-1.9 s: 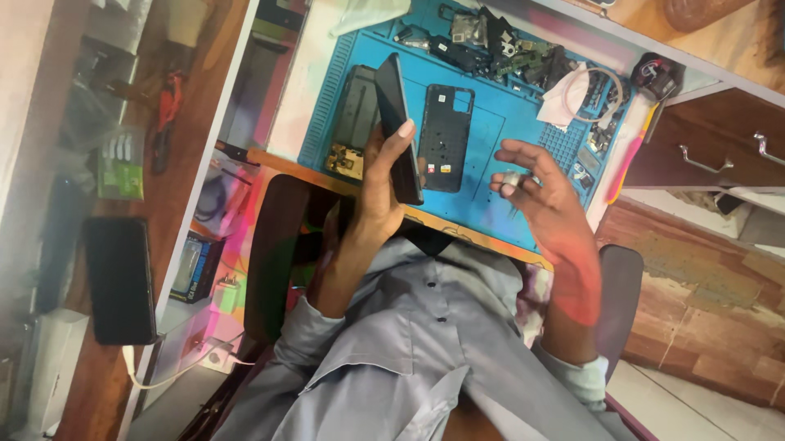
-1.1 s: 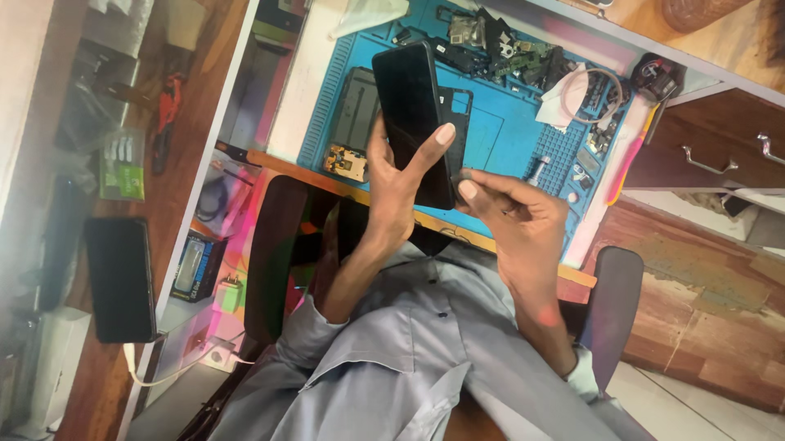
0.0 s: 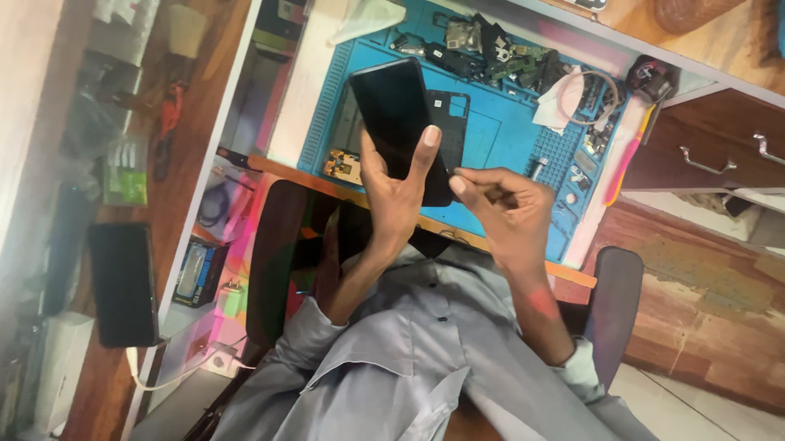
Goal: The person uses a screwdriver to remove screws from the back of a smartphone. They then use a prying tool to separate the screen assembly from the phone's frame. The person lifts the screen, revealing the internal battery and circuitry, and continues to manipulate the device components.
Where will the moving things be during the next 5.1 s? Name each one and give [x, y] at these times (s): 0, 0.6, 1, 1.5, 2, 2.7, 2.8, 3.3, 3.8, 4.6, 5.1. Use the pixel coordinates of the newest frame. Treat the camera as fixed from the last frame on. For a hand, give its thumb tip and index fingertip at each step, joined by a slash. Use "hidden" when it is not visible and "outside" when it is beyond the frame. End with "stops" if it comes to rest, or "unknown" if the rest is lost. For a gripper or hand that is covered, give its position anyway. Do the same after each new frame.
black smartphone: [401, 130] [413, 137] [414, 139] [418, 152] [387, 143] [403, 150] [400, 150] [405, 152] [399, 129] [391, 150] [416, 163]
small flat prying pick: [451, 174] [460, 180] [457, 182] [463, 197] [463, 177] [449, 179] [447, 175] [450, 181] [477, 152] [464, 160] [443, 151]
left hand: [433, 134]/[400, 101] [448, 135]/[424, 110] [444, 137]/[429, 110] [454, 157]/[424, 120] [410, 134]/[396, 111] [427, 147]/[410, 129] [424, 147]/[412, 134] [425, 144]/[402, 112] [399, 109]/[396, 96] [374, 119]/[384, 112] [417, 128]/[415, 114]
right hand: [456, 182]/[460, 168] [459, 188]/[470, 179] [459, 192]/[461, 181] [464, 202]/[476, 196] [473, 182]/[474, 166] [446, 183]/[458, 180] [448, 185]/[459, 180] [450, 190]/[463, 181] [483, 154]/[483, 143] [469, 165]/[469, 156] [448, 161]/[451, 142]

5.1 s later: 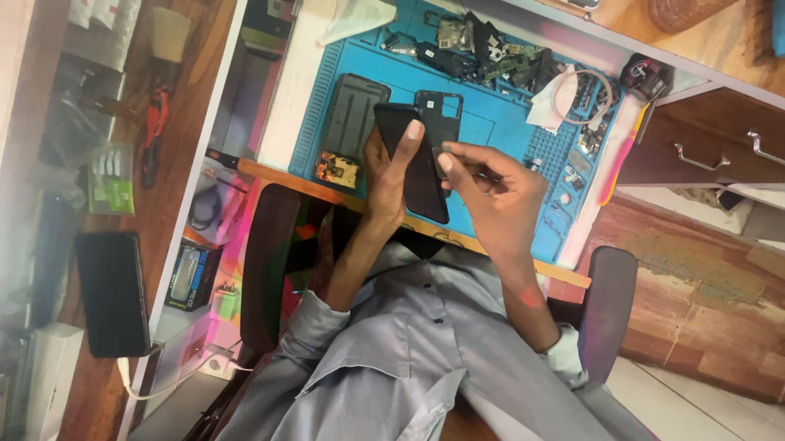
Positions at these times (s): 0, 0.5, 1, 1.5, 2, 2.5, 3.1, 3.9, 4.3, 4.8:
black smartphone: [413, 163] [407, 157] [411, 149] [414, 151] [424, 157] [423, 159] [424, 162] [443, 161] [459, 166] [458, 171]
small flat prying pick: [440, 152] [442, 149] [449, 136] [451, 137] [473, 131] [469, 145] [470, 157] [485, 152] [497, 153] [497, 152]
left hand: [415, 128]/[413, 113] [425, 130]/[412, 120] [438, 121]/[414, 108] [441, 128]/[424, 107] [452, 148]/[437, 119] [448, 151]/[437, 121] [455, 164]/[440, 137] [473, 174]/[438, 128] [486, 183]/[450, 141] [483, 191]/[449, 146]
right hand: [446, 162]/[449, 143] [439, 155]/[449, 152] [453, 148]/[461, 136] [455, 144]/[456, 133] [481, 135]/[480, 117] [479, 146]/[479, 129] [479, 159]/[479, 149] [490, 166]/[493, 152] [506, 153]/[509, 142] [506, 154]/[513, 136]

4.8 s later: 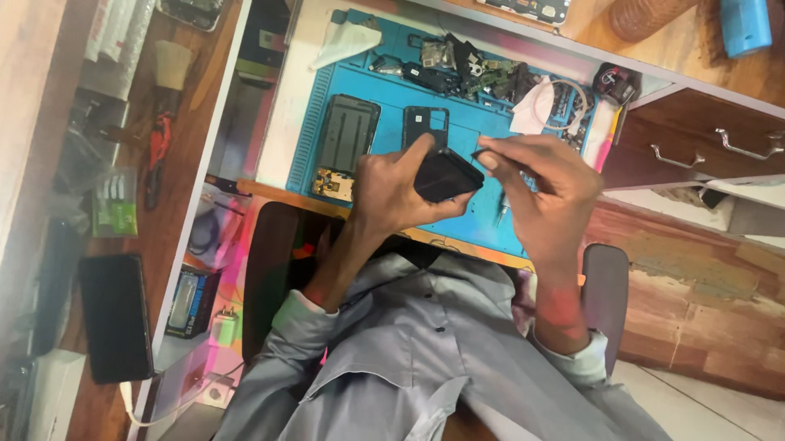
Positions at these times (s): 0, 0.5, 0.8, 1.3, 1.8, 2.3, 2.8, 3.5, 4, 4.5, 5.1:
black smartphone: [445, 176] [451, 175] [451, 174] [450, 185] [452, 139] [372, 157] [376, 150] [370, 153] [367, 153] [367, 152] [381, 158]
small flat prying pick: [478, 154] [469, 149] [464, 152] [479, 165] [517, 175] [477, 196] [425, 188] [419, 194] [417, 194] [417, 190] [423, 182]
left hand: [470, 194]/[434, 153] [473, 199]/[443, 154] [464, 193]/[437, 155] [464, 220]/[452, 144] [415, 135]/[344, 89] [391, 144]/[373, 149] [406, 133]/[376, 113] [404, 135]/[376, 118] [403, 135]/[373, 115] [404, 133]/[366, 113] [415, 143]/[382, 134]
right hand: [486, 156]/[492, 139] [475, 159]/[476, 143] [470, 165]/[471, 147] [472, 172]/[489, 168] [473, 169]/[510, 176] [446, 203]/[465, 197] [433, 199]/[435, 183] [423, 202]/[426, 186] [422, 202]/[425, 185] [419, 202]/[423, 187] [428, 189]/[427, 178]

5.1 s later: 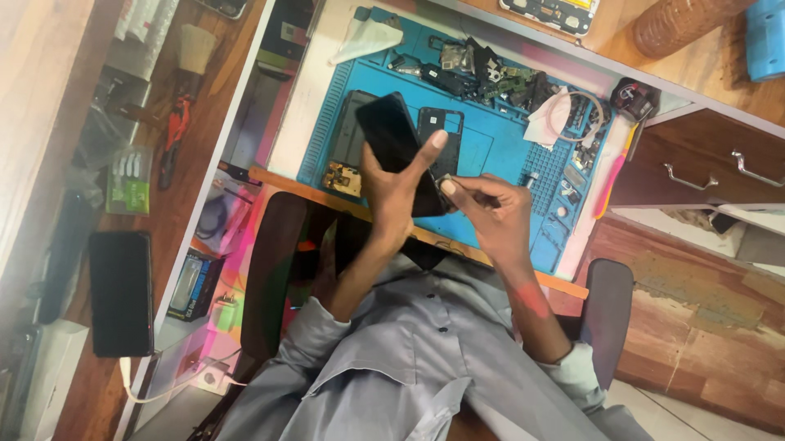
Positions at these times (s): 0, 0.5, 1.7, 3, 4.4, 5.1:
black smartphone: [402, 153] [399, 157] [422, 164] [427, 176] [431, 160] [431, 182]
small flat prying pick: [443, 180] [435, 173] [454, 163] [454, 141] [471, 145] [478, 133]
left hand: [439, 141]/[405, 129] [393, 134]/[391, 120] [445, 151]/[428, 130] [427, 150]/[434, 136] [465, 169]/[424, 131] [463, 179]/[449, 143]
right hand: [447, 188]/[447, 176] [438, 184]/[446, 168] [457, 174]/[465, 161] [461, 150]/[466, 134] [467, 155]/[478, 150] [489, 138]/[487, 123]

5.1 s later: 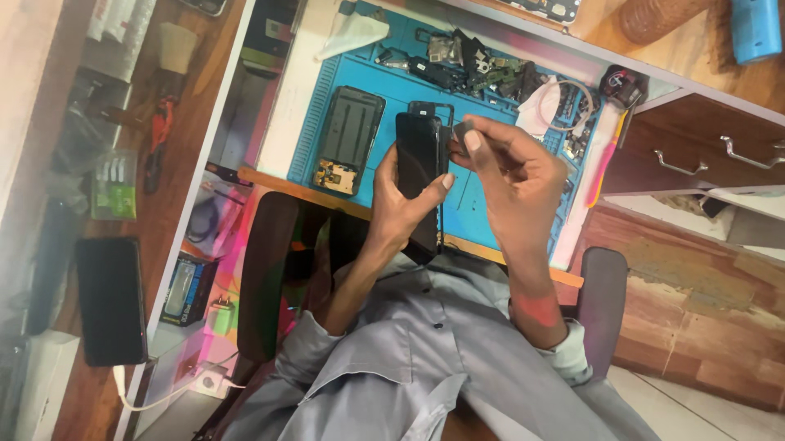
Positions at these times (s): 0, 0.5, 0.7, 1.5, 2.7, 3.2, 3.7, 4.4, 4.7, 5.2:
black smartphone: [420, 181] [422, 177] [423, 167] [422, 175] [425, 182] [422, 189] [429, 194] [432, 190] [439, 173] [407, 195]
small flat prying pick: [462, 131] [460, 139] [465, 138] [468, 159] [466, 170] [464, 177] [471, 191] [475, 180] [479, 160] [502, 163]
left hand: [450, 178]/[435, 141] [452, 183]/[428, 135] [452, 183]/[422, 137] [439, 193]/[399, 146] [441, 200]/[400, 147] [442, 203]/[401, 169] [446, 213]/[407, 157] [452, 211]/[417, 154] [466, 197]/[445, 152] [371, 177]/[446, 185]
right hand: [473, 136]/[470, 120] [466, 143]/[473, 128] [466, 150]/[472, 142] [471, 174]/[472, 164] [477, 176]/[473, 164] [469, 184]/[478, 173] [478, 195]/[487, 185] [487, 181]/[484, 171] [480, 174]/[491, 161] [510, 167]/[511, 149]

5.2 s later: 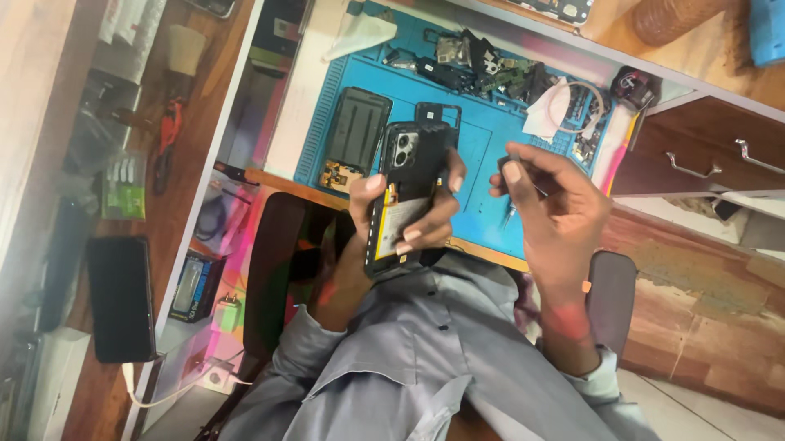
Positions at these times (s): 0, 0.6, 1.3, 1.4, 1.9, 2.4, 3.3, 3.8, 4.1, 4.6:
black smartphone: [410, 196] [418, 196] [446, 205] [448, 204] [449, 208] [449, 208] [439, 193] [448, 213] [437, 210] [429, 208]
small flat prying pick: [505, 164] [509, 160] [502, 193] [494, 194] [486, 191] [486, 193] [461, 166] [458, 182] [502, 175] [485, 217]
left hand: [373, 178]/[449, 186] [373, 163]/[475, 195] [462, 238]/[447, 170] [459, 238]/[443, 170] [457, 236]/[440, 176] [457, 236]/[437, 178] [444, 213]/[416, 174] [466, 241]/[427, 193] [469, 232]/[423, 190] [472, 232]/[430, 179]
right hand: [514, 168]/[515, 150] [516, 167]/[521, 146] [512, 199]/[521, 174] [507, 202]/[516, 178] [497, 202]/[506, 180] [495, 202]/[504, 180] [465, 180]/[474, 169] [469, 182]/[466, 171] [508, 175]/[508, 158] [503, 221]/[509, 202]

